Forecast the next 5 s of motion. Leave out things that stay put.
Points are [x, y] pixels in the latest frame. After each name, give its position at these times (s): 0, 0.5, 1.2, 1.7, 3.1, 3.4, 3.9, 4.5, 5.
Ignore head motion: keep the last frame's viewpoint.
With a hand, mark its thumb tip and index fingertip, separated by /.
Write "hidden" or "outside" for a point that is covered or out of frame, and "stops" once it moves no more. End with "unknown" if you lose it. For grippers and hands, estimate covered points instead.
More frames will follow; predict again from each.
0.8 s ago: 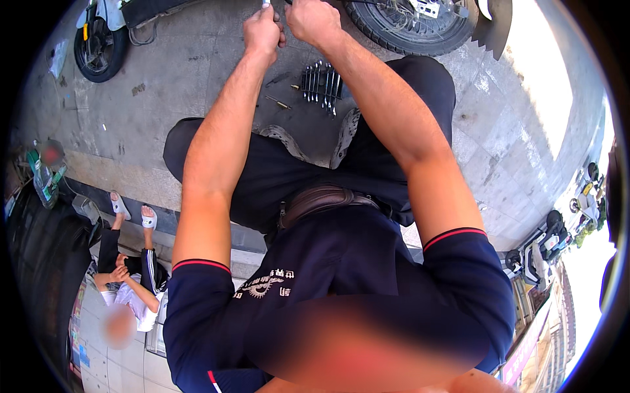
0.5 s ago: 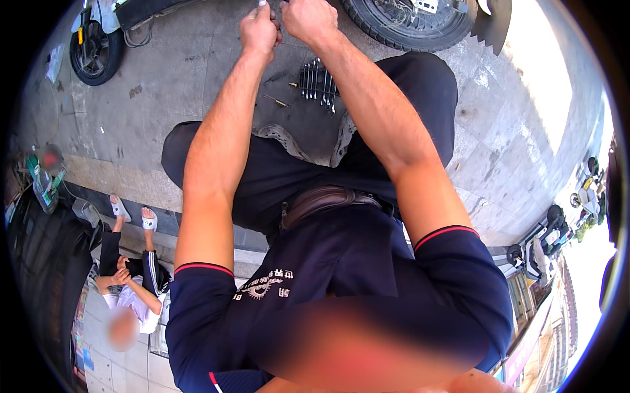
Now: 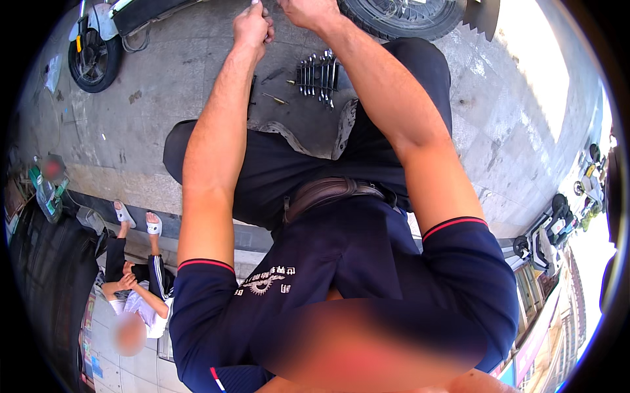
silver open-end wrench: [256, 4] [262, 18] [264, 18] [255, 27] outside outside [271, 46] [257, 60] [257, 60]
left hand: [254, 0]/[263, 11] outside/[260, 12] outside/[261, 7] [254, 5]/[258, 18] outside outside [341, 42]/[333, 20] [375, 22]/[366, 1] [386, 38]/[375, 17]
right hand: outside outside outside outside outside [271, 8]/[268, 3] [273, 62]/[283, 54] outside outside

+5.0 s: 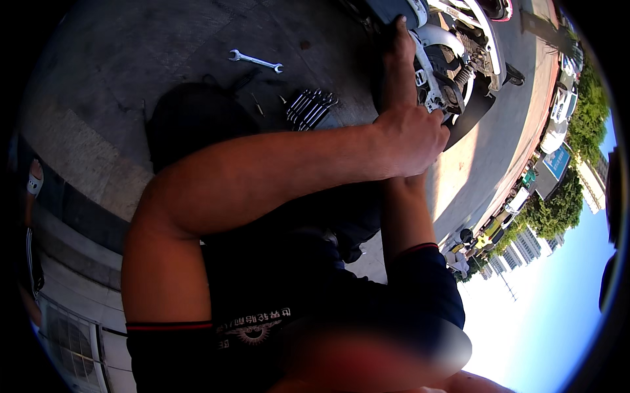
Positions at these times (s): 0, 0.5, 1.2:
left hand: [427, 150]/[428, 132] [428, 108]/[423, 89] [398, 112]/[397, 94]
right hand: [403, 18]/[391, 18] [401, 13]/[386, 14] [388, 8]/[377, 19]

